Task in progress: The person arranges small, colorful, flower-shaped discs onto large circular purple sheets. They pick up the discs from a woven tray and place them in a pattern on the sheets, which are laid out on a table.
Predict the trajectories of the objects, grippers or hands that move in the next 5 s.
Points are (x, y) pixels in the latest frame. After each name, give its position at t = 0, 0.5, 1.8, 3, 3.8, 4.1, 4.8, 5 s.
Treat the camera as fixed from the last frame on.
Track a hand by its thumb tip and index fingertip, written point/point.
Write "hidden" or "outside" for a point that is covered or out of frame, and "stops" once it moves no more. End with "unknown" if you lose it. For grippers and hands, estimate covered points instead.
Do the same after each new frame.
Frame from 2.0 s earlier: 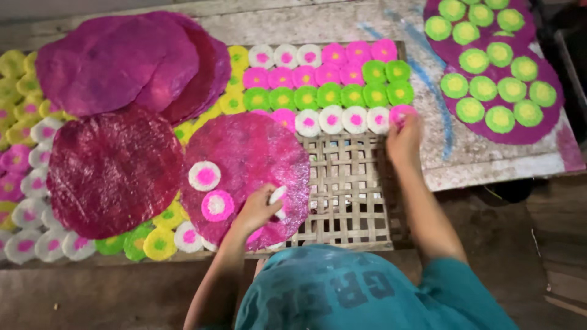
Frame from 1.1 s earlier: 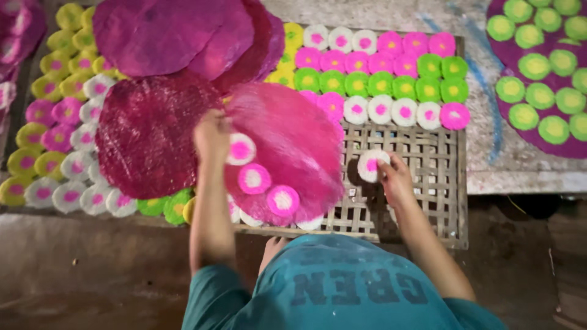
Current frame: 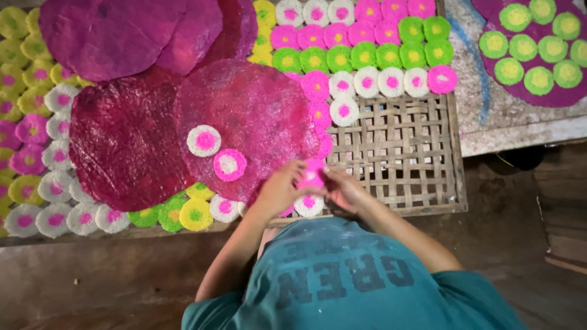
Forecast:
translucent pink round sheet: (246, 130) (246, 130) (246, 130) (246, 130) (147, 164) (128, 162) (71, 166) (63, 97)
dark red round sheet: (133, 142) (133, 142) (133, 142) (133, 142) (171, 160) (165, 163) (142, 162) (155, 95)
pink disc with white center: (312, 175) (344, 140) (348, 140) stops
pink disc with white center: (229, 164) (234, 166) (346, 160) (345, 169) stops
white disc with pink center: (204, 140) (204, 140) (213, 134) (341, 188) (347, 195) stops
left hand: (312, 188)/(301, 168) (232, 171)/(219, 163) (209, 141)/(197, 122) (201, 135)/(167, 120) (111, 174)/(80, 165) (109, 175)/(92, 168) (79, 147)/(89, 135) (85, 31)/(95, 10)
right hand: (329, 170)/(317, 171) (349, 140)/(354, 127) (356, 159)/(363, 141) (354, 179)/(362, 164) (201, 58)/(209, 55) (187, 38)/(202, 33) (239, 50)/(252, 31) (228, 95)/(237, 81)

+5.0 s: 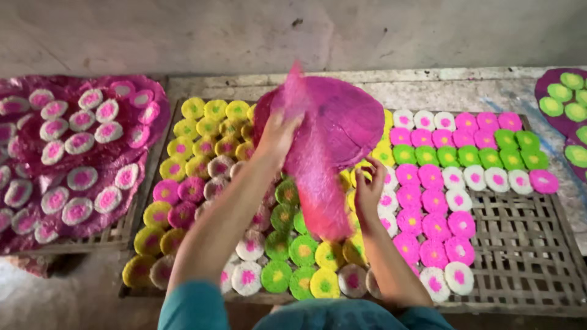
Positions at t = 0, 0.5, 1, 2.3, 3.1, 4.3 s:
translucent pink round sheet: (314, 160) (331, 88) (332, 115) (300, 106) stops
dark red round sheet: (314, 163) (332, 90) (329, 118) hidden hidden hidden
glossy crimson round sheet: (78, 126) (78, 126) (78, 126) (19, 141) (22, 191) (22, 191)
white disc with pink center: hidden hidden hidden outside (7, 184) (7, 184)
white disc with pink center: hidden hidden hidden (20, 118) (21, 159) (21, 159)
white disc with pink center: hidden hidden hidden (9, 137) (3, 183) (3, 183)
white disc with pink center: hidden hidden hidden (43, 135) (41, 180) (41, 180)
white disc with pink center: hidden hidden hidden (3, 154) outside outside
left hand: (303, 113)/(304, 99) (290, 109)/(286, 104) (300, 123)/(275, 109) (37, 202)/(50, 195) outside outside/(1, 181)
right hand: (358, 170)/(368, 160) (449, 260)/(461, 248) (420, 219)/(427, 214) (70, 165)/(72, 165) (80, 225)/(82, 221) (93, 211)/(94, 211)

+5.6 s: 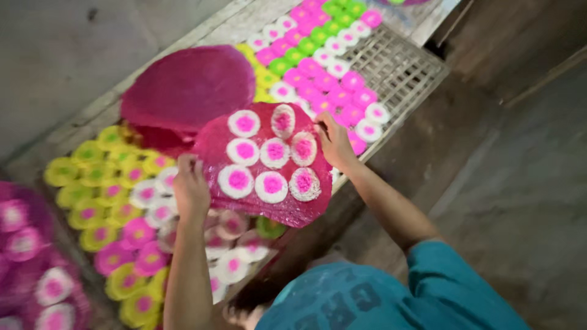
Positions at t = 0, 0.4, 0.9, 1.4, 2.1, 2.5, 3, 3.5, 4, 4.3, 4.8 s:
glossy crimson round sheet: (263, 163) (313, 125) (307, 133) stops
white disc with pink center: (244, 123) (307, 86) (302, 90) (302, 90) (356, 68) (363, 52) (359, 57) stops
white disc with pink center: (243, 151) (298, 110) (293, 115) (293, 115) (293, 115) (293, 115) (293, 115) (301, 110) (376, 44) (385, 28) (393, 30)
white disc with pink center: (283, 121) (345, 97) (342, 99) (342, 99) (342, 99) (342, 99) (374, 78) (381, 37) (375, 46) stops
white disc with pink center: (274, 153) (329, 112) (328, 109) (328, 109) (328, 109) (328, 109) (328, 109) (328, 109) (328, 109) (327, 110) (351, 83)
white disc with pink center: (304, 148) (354, 121) (356, 106) (346, 61) (344, 72) stops
white disc with pink center: (271, 186) (316, 139) stops
white disc with pink center: (305, 184) (347, 144) (348, 138) stops
white disc with pink center: (236, 181) (260, 155) (283, 131) stops
left hand: (199, 163)/(195, 160) (310, 121)/(302, 112) (347, 115)/(343, 107) (320, 78)/(302, 66) (380, 49)/(366, 47) (351, 89)/(344, 86) (390, 60)/(377, 55) (311, 96)/(301, 99) (360, 65)/(345, 58) (331, 104)/(319, 101) (365, 69)/(355, 70)
right hand: (317, 128)/(318, 124) (373, 118)/(374, 105) (371, 90)/(368, 87) (355, 45)/(353, 37) (371, 44)/(361, 48) (376, 35)/(373, 25) (385, 56)/(376, 62) (390, 23)/(391, 7) (388, 33)/(382, 33) (394, 23)/(390, 20) (392, 26)/(394, 26)

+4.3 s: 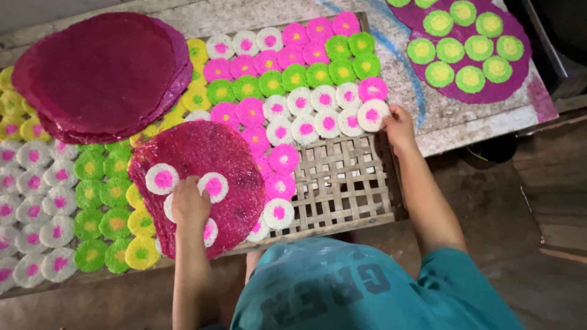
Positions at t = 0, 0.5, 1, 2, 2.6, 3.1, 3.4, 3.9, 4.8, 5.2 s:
glossy crimson round sheet: (197, 188) (197, 188) (197, 188) (197, 188) (197, 188) (197, 188) (197, 188) (197, 188) (192, 204) (69, 119)
white disc with pink center: (213, 187) (235, 183) (309, 164) (309, 155) stops
white disc with pink center: (172, 207) (172, 207) (172, 207) (179, 210) (295, 230) (297, 216) (295, 210) stops
white disc with pink center: (207, 232) (207, 232) (207, 232) (207, 232) (207, 232) (189, 244) (228, 240) (336, 177) (329, 150) (329, 150)
white disc with pink center: (161, 179) (161, 179) (169, 177) (309, 189) (305, 182) stops
left hand: (205, 191)/(196, 180) (239, 189)/(233, 180) (173, 178)/(152, 168) (168, 216)/(155, 203) (227, 241)/(217, 223) (177, 251)/(168, 245) (213, 266)/(208, 251) (260, 255)/(265, 238) (141, 219)/(129, 208) outside
right hand: (383, 116)/(382, 110) (350, 133)/(359, 132) (307, 168)/(305, 157) (299, 195)/(300, 182) (290, 238)/(285, 226) (278, 232)/(277, 215) (261, 247)/(262, 236) (319, 196)/(321, 187) (253, 218)/(251, 209) (236, 235)/(231, 228)

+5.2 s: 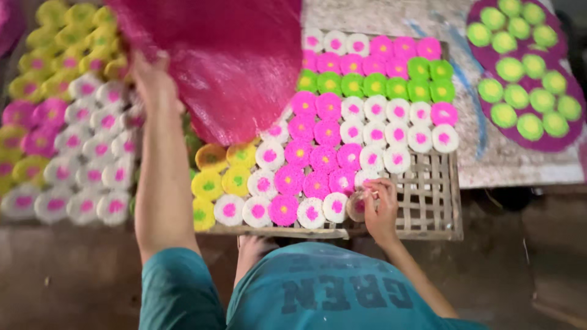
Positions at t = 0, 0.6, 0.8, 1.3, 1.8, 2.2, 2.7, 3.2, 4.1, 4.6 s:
glossy crimson round sheet: (220, 55) (183, 39) (234, 29) stops
magenta round sheet: hidden hidden hidden outside outside outside outside (26, 106) (227, 159) (309, 138)
pink disc with white center: hidden hidden hidden hidden outside outside outside (58, 75) (251, 113) (318, 104)
pink disc with white center: hidden hidden hidden hidden outside outside (4, 4) (81, 75) (273, 130) (344, 118)
pink disc with white center: hidden hidden hidden hidden (29, 19) (29, 19) (29, 11) (91, 100) (276, 165) (345, 148)
pink disc with white center: hidden hidden hidden hidden (9, 34) (9, 34) (10, 32) (68, 103) (247, 154) (272, 146)
pink disc with white center: hidden hidden hidden hidden outside outside outside (35, 93) (218, 120) (289, 106)
pink disc with white center: hidden hidden hidden hidden (50, 37) (50, 37) (43, 29) (79, 121) (259, 195) (335, 183)
pink disc with white center: hidden hidden hidden hidden (12, 61) (12, 61) (7, 60) (50, 128) (221, 175) (245, 165)
pink disc with white center: hidden hidden hidden hidden (49, 63) (49, 63) (38, 60) (66, 144) (242, 205) (303, 181)
pink disc with white center: hidden hidden hidden hidden outside outside outside (19, 122) (190, 152) (264, 128)
left hand: (160, 54)/(136, 40) (124, 54)/(109, 43) (49, 123)/(44, 112) (10, 220)/(2, 211) outside outside outside (11, 71)/(12, 57) (186, 90)/(198, 81) (320, 156)/(324, 155)
right hand: (368, 193)/(366, 185) (254, 220)/(254, 211) (235, 233)/(234, 227) (119, 268)/(115, 263) outside (6, 76)/(17, 69) (9, 45)/(21, 45) outside/(11, 125) (242, 233)/(246, 229) (313, 230)/(316, 222)

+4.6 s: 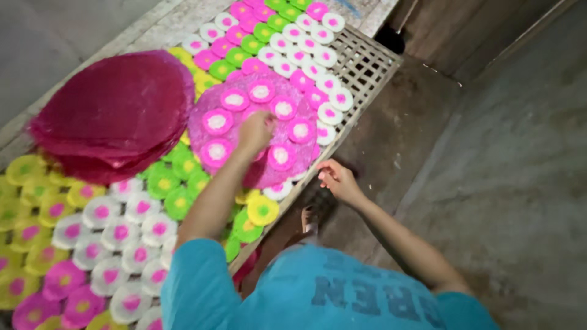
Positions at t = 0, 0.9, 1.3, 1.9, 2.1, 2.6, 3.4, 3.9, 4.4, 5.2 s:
pink disc with white center: (261, 91) (261, 91) (261, 91) (261, 91) (261, 91) (261, 91) (358, 82) (366, 68) stops
pink disc with white center: (283, 108) (283, 108) (283, 108) (283, 108) (289, 102) (342, 78) (364, 31) stops
pink disc with white center: (235, 156) (253, 124) stops
pink disc with white center: (302, 130) (359, 90) (370, 68) (376, 48) (381, 37) (387, 15) stops
pink disc with white center: (230, 189) (245, 156) (245, 156) (245, 156) (245, 156) (245, 156) (245, 156) (248, 146) (357, 113) (377, 92)
left hand: (273, 123)/(275, 120) (339, 111)/(338, 101) (349, 113)/(348, 107) (326, 94)/(318, 89) (292, 92)/(277, 87) (324, 71)/(315, 68) (349, 68)/(332, 60) (265, 120)/(249, 116) (380, 76)/(365, 64) (287, 77)/(276, 69)
right hand: (322, 177)/(319, 171) (359, 105)/(357, 100) (367, 93)/(360, 89) (365, 88)/(360, 74) (360, 80)/(356, 69) (348, 70)/(341, 68) (362, 64)/(353, 64) (368, 60)/(366, 47) (362, 91)/(352, 90) (382, 71)/(380, 52)

